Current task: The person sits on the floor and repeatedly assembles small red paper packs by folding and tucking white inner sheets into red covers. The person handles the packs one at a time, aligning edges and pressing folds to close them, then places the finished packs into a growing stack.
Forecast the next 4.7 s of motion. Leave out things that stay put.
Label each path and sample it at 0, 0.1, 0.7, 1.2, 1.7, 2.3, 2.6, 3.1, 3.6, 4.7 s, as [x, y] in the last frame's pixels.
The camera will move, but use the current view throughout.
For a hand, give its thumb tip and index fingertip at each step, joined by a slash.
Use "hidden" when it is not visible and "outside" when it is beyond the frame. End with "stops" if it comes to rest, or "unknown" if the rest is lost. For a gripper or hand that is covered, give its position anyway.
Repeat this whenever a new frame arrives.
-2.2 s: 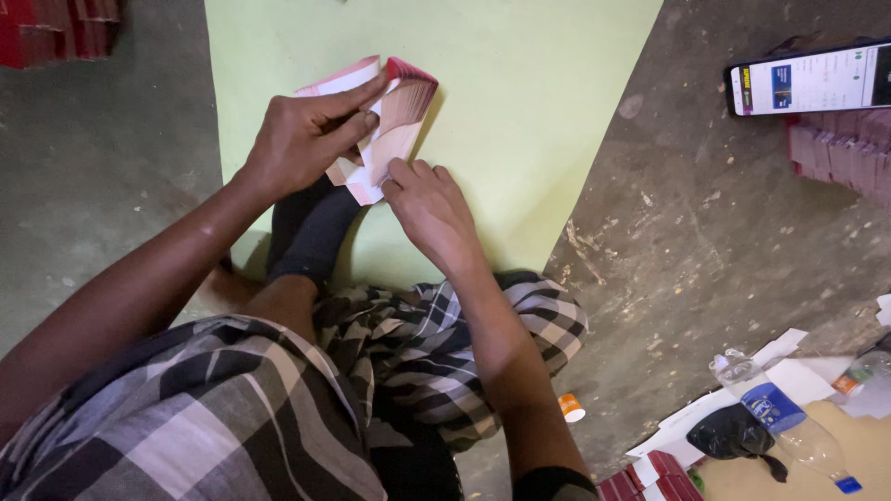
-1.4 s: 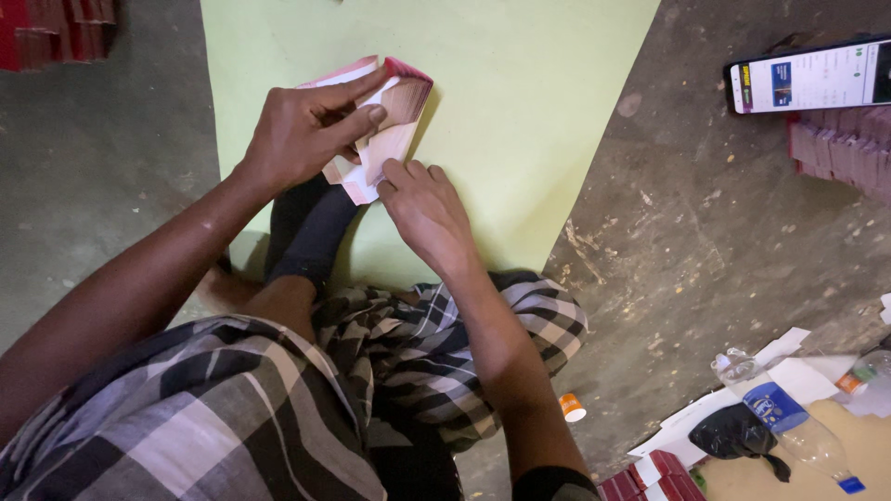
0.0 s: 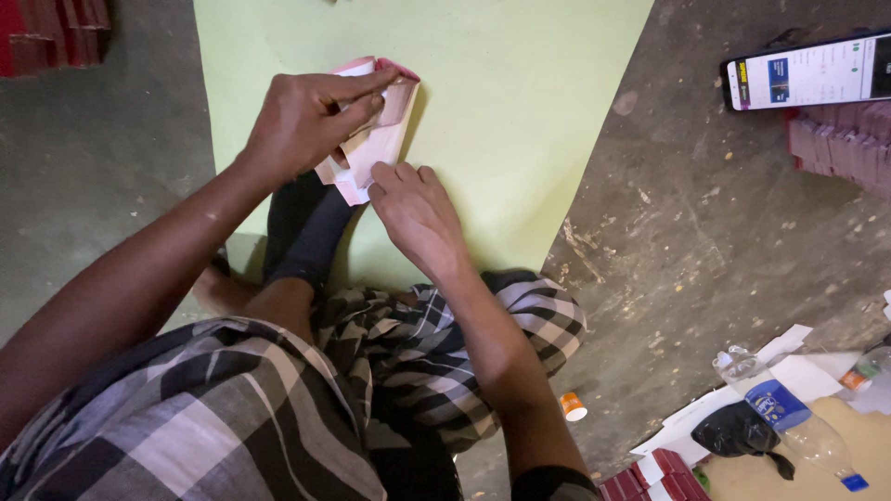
small stack of red box blanks: [370, 129] [370, 129] [368, 129] [367, 129] [368, 128] [370, 130] [372, 129] [401, 128] [390, 130] [327, 184]
left hand: [379, 104]/[390, 73] [383, 112]/[389, 78] [393, 107]/[399, 62] [390, 104]/[392, 71] [391, 103]/[395, 67] [394, 107]/[394, 68] [391, 102]/[396, 71] [372, 163]/[396, 125] [361, 128]/[364, 91] [254, 165]/[296, 123]
right hand: [380, 204]/[381, 202] [381, 204]/[379, 201] [381, 205]/[379, 201] [379, 203]/[379, 201] [379, 203]/[379, 201] [383, 205]/[381, 201] [385, 201]/[385, 197] [427, 138]/[425, 120] [413, 145]/[419, 110] [363, 229]/[371, 172]

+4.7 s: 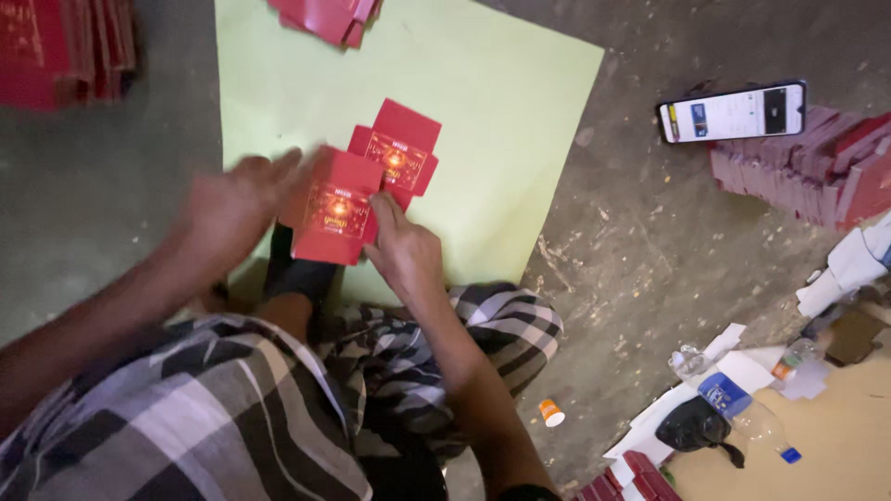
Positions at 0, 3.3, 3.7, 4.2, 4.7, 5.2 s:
thick stack of red box blanks: [58, 49] [58, 49] [58, 49] [45, 27] [68, 23] [87, 33]
right hand: [366, 248]/[377, 196] [406, 152]/[463, 139] [411, 163]/[413, 145] outside outside outside

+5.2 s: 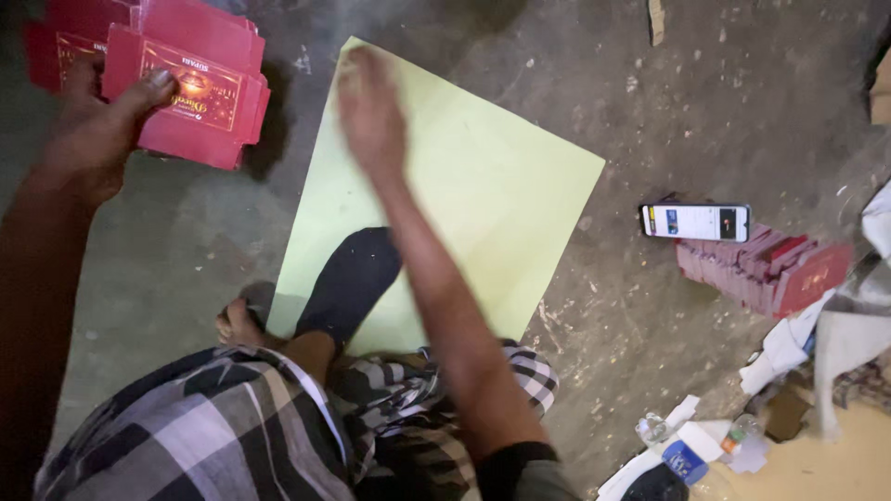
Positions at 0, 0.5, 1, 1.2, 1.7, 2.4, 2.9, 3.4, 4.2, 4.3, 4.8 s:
thick stack of red box blanks: [188, 86] [193, 90] [194, 92] [195, 88] [193, 87] [191, 88] [188, 81] [189, 79] [416, 254] [431, 268] [444, 265]
bunch of red box blanks: [70, 45] [70, 45] [70, 45] [70, 45] [70, 45] [70, 45] [70, 45] [70, 45] [70, 45] [70, 45] [184, 87]
left hand: [166, 76]/[133, 49] [160, 82]/[130, 57] [162, 82]/[130, 57] [165, 86]/[130, 59] [163, 87]/[130, 59] [165, 85]/[135, 55] [164, 79]/[139, 51] [166, 82]/[135, 40] [281, 173]/[254, 115] [144, 93]/[70, 29] unknown

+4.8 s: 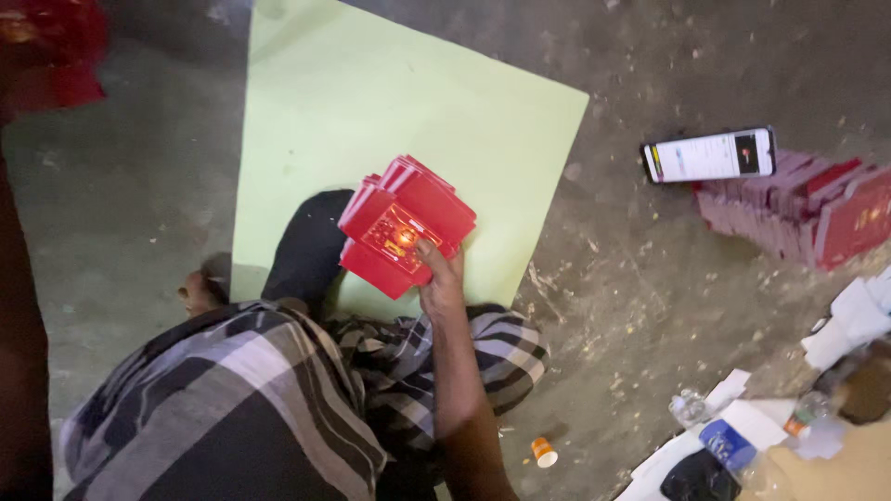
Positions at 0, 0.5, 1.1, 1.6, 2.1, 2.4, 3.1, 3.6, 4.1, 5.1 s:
thick stack of red box blanks: [405, 227] [429, 239] [422, 199] [387, 181] [367, 177] [370, 188] [364, 188] [364, 188] [363, 182] [369, 171]
bunch of red box blanks: [121, 62] [197, 76] [401, 138] hidden hidden hidden hidden hidden hidden hidden
few loose red box blanks: hidden hidden hidden hidden [402, 80] [402, 80] [399, 66] [360, 91] [363, 124] hidden
right hand: [423, 243]/[431, 217] [453, 264]/[451, 244] [423, 229]/[449, 195] [462, 193]/[484, 149] [475, 166]/[422, 137] [480, 92]/[486, 89] [430, 73]/[476, 62] [417, 136]/[417, 125] [484, 175]/[444, 144] [445, 170]/[451, 137]

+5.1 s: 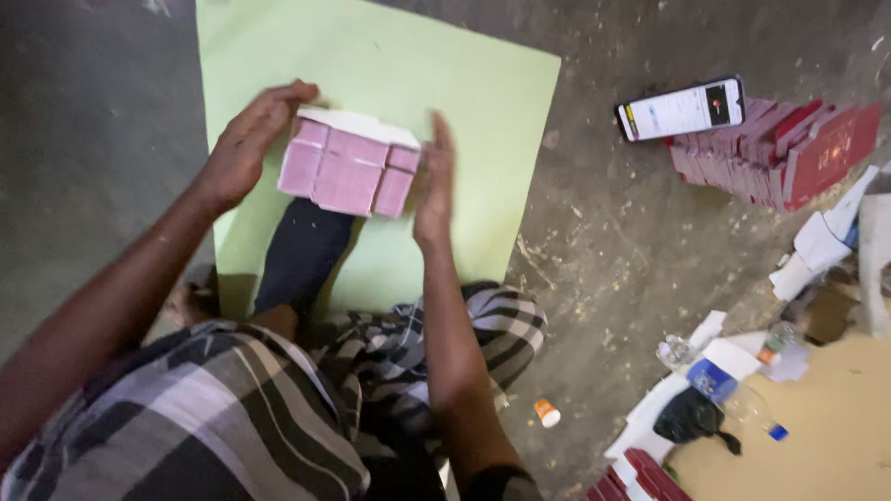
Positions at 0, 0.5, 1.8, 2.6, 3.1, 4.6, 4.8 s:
left hand: [299, 114]/[322, 94] [302, 108]/[324, 109] [316, 124]/[325, 107] [314, 125]/[324, 109] [316, 129]/[324, 109] [304, 101]/[325, 107] [301, 104]/[323, 110]
right hand: [427, 154]/[428, 118] [433, 163]/[406, 136] [369, 159]/[374, 107] [346, 142]/[340, 119] [352, 143]/[340, 126] [435, 151]/[417, 130] [453, 153]/[411, 131]

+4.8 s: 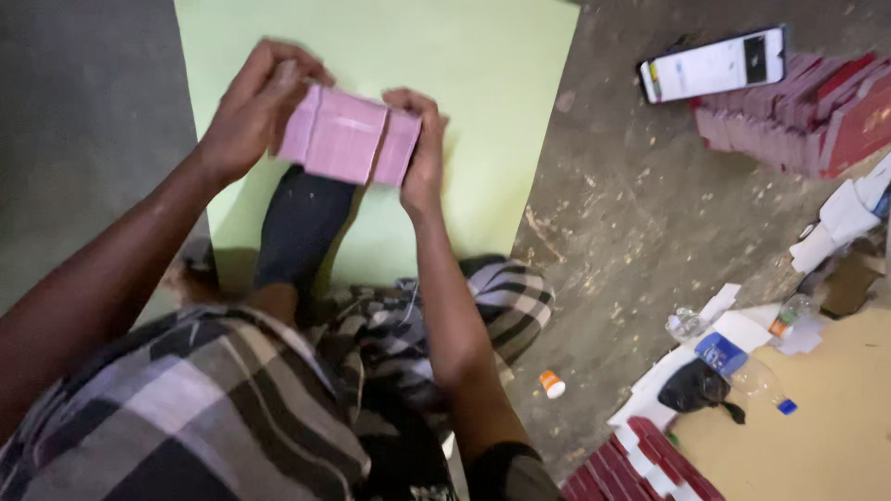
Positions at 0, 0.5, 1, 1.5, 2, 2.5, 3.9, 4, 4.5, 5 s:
thick stack of red box blanks: [348, 135] [348, 143] [355, 139] [397, 134] [372, 124] [373, 140] [380, 145] stops
left hand: [285, 62]/[311, 69] [283, 66]/[315, 93] [348, 144]/[353, 92] [383, 168]/[352, 78] [336, 156]/[336, 65] [357, 151]/[310, 67] [328, 153]/[363, 123] [336, 154]/[369, 122] [336, 156]/[371, 123] [330, 157]/[362, 130]
right hand: [456, 117]/[410, 92] [408, 148]/[397, 107] [367, 180]/[404, 115] [404, 196]/[435, 132] [390, 170]/[429, 107] [392, 169]/[403, 146] [406, 197]/[418, 148] stops

